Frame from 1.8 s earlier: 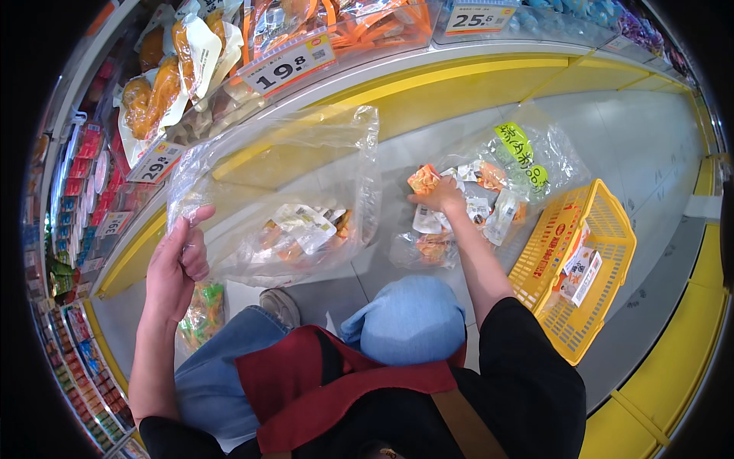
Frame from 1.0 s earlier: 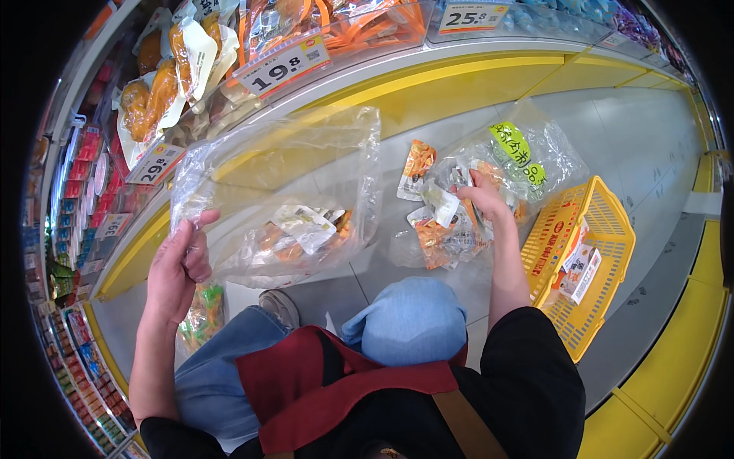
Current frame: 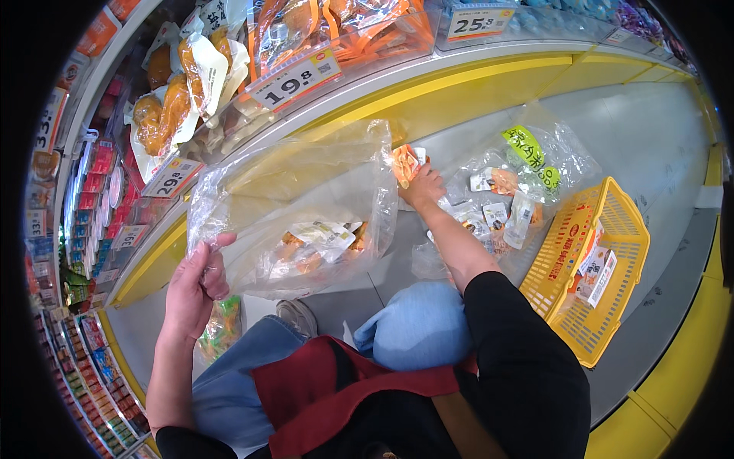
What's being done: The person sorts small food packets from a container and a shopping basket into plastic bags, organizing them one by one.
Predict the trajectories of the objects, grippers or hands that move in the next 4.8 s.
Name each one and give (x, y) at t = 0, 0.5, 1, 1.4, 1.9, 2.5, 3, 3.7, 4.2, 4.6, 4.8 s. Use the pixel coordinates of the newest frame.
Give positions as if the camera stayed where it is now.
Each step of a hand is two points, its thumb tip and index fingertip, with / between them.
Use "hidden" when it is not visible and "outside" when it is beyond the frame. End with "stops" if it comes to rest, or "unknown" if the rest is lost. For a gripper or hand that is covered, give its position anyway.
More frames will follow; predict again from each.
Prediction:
large clear plastic bag: (298, 211) (291, 221) (291, 221) (302, 215) (302, 210) (301, 213) (296, 223) (300, 217) (304, 210) stops
orange and white snack packet: (416, 184) (416, 184) (416, 184) (416, 184) (416, 184) (412, 177) (411, 169) hidden hidden hidden hidden
orange and white snack packet: (443, 249) (443, 249) (443, 249) (443, 249) (430, 251) (421, 209) (405, 200) hidden hidden hidden hidden
handful of orange and white snack packets: (407, 164) (470, 156) (303, 243) (331, 239) (331, 239) (331, 239) (331, 239) (331, 239) hidden hidden hidden
handful of orange and white snack packets: hidden (483, 224) (483, 224) (483, 224) (483, 224) (483, 224) (483, 224) (483, 224) (466, 235) (467, 235) (485, 240)
left hand: (200, 240)/(229, 238) (209, 242)/(241, 240) (208, 225)/(242, 214) (199, 231)/(230, 221) (199, 227)/(228, 221) (198, 237)/(227, 230) (205, 239)/(239, 233) (196, 238)/(223, 227) (200, 223)/(228, 214) (205, 220)/(233, 213) (198, 226)/(227, 219)
right hand: (401, 189)/(428, 169) (430, 157)/(470, 141) (311, 279)/(312, 222) (442, 226)/(446, 209) (442, 263)/(445, 246) (415, 207)/(421, 196) (423, 190)/(434, 178) (405, 177)/(411, 172) (451, 251)/(474, 247) (446, 240)/(467, 231) (472, 244)/(476, 240)

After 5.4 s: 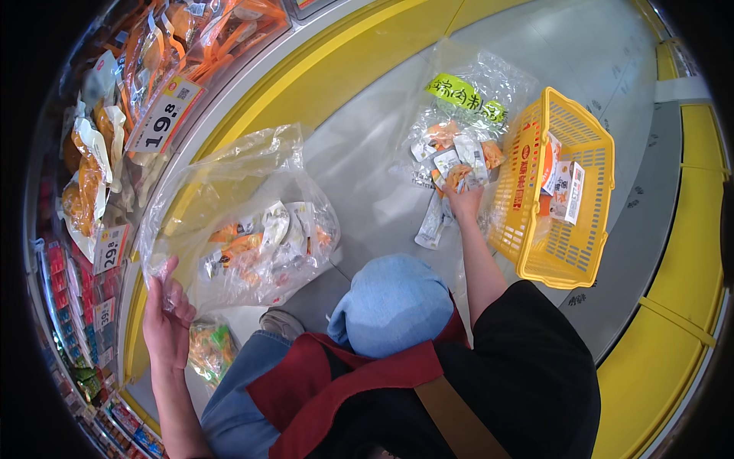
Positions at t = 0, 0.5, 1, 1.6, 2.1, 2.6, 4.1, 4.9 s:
large clear plastic bag: (243, 220) (243, 217) (239, 221) (239, 220) (232, 233) (222, 247) (252, 215) (254, 214)
handful of orange and white snack packets: (455, 173) (446, 168) (445, 168) (423, 185) (441, 120) (267, 234) stops
stack of white and orange snack packets: (432, 224) (432, 224) (432, 224) (432, 224) hidden hidden (426, 210) (469, 155)
left hand: (150, 275)/(173, 258) (151, 274)/(174, 257) (149, 275)/(171, 259) (150, 277)/(171, 258) (159, 275)/(187, 257) (155, 283)/(177, 260) (158, 267)/(174, 249) (158, 266)/(178, 252)
right hand: (445, 186)/(482, 183) (433, 182)/(455, 172) (435, 176)/(446, 178) (416, 204)/(431, 198) (396, 152)/(403, 136) (262, 232)/(255, 217) (419, 216)/(444, 208) (460, 158)/(493, 153)

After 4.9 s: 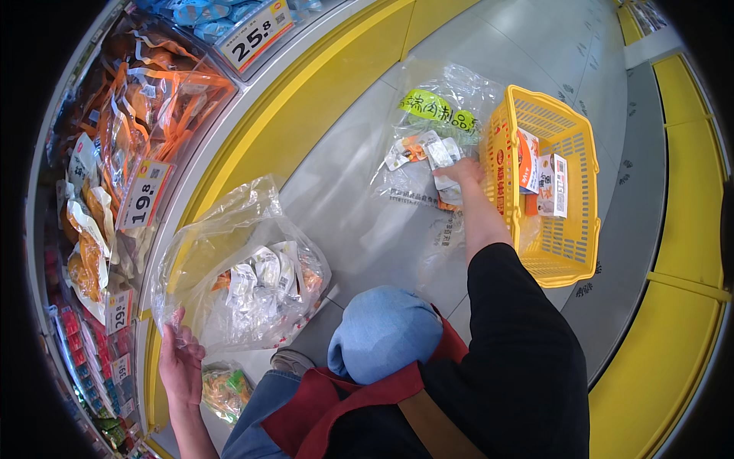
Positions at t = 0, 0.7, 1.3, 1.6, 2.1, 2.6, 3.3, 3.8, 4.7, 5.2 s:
large clear plastic bag: (243, 267) (236, 275) (231, 284) (237, 277) (228, 293) (229, 297) (260, 297) (285, 296) (287, 282) (294, 277)
clear bag with green label: (434, 140) (434, 140) (434, 140) (434, 140) (434, 140) (434, 140) (434, 140) (434, 140) (588, 104) (505, 229)
yellow shopping basket: (541, 184) (541, 184) (541, 184) (541, 184) (541, 184) (541, 184) (541, 184) (541, 187) (575, 210) (536, 202)
orange and white snack packet: (408, 150) (408, 150) (408, 150) (406, 168) (384, 198) (237, 306) hidden hidden hidden hidden
stack of white and orange snack packets: (446, 170) (406, 203) (237, 291) (246, 298) (246, 298) hidden hidden hidden hidden hidden
left hand: (163, 325)/(179, 309) (167, 334)/(185, 318) (169, 329)/(184, 309) (170, 336)/(185, 317) (176, 338)/(188, 320) (177, 330)/(191, 310) (297, 311)/(287, 301) (322, 330)/(316, 312) (324, 316)/(318, 298) (327, 312)/(322, 295)
right hand: (437, 175)/(470, 163) (397, 210)/(402, 184) (252, 293)/(233, 278) (377, 184)/(388, 181) (378, 195)/(389, 193) (288, 314)/(258, 279) (276, 301)/(262, 284) (423, 168)/(453, 176) (659, 162)/(663, 153) (509, 250)/(507, 248)

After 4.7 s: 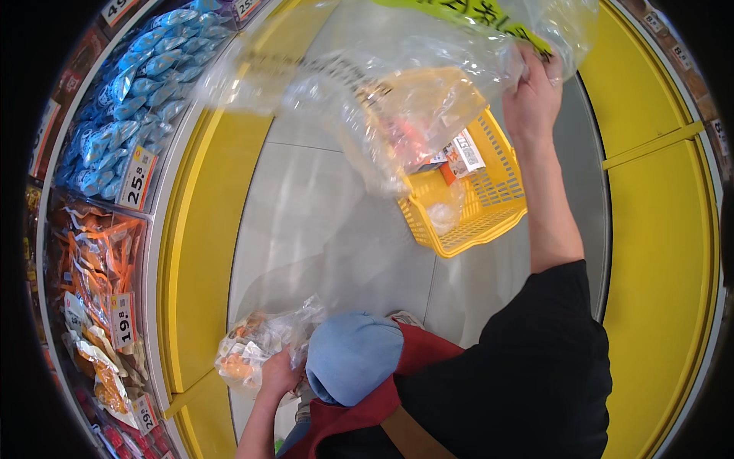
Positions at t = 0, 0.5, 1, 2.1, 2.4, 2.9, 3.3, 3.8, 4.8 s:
large clear plastic bag: (264, 347) (268, 340) (265, 345) (265, 348) (264, 346) (261, 350) (262, 351) (260, 357) (282, 307)
clear bag with green label: (401, 63) (436, 209) (431, 204) (430, 185) (418, 149) (412, 185) (412, 185) (428, 221) (410, 217)
yellow shopping basket: (450, 163) (449, 170) (442, 171) (433, 167) stops
crumpled wad of clear plastic: (443, 213) hidden hidden (483, 189) (502, 89) (494, 66) (407, 117) (405, 125) (405, 125)
left hand: (306, 361)/(295, 349) (308, 357)/(299, 345) (304, 362)/(295, 350) (307, 364)/(299, 352) (308, 361)/(300, 351) (304, 369)/(295, 357) (307, 368)/(296, 356) (298, 364)/(287, 352) (305, 315)/(252, 287)
right hand: (511, 58)/(510, 46) (448, 226)/(446, 225) (434, 208)/(432, 209) (483, 176)/(489, 172) (501, 113)/(500, 108) (481, 103)/(477, 97) (393, 156)/(409, 124) (409, 196)/(413, 181) (282, 307)/(269, 296)

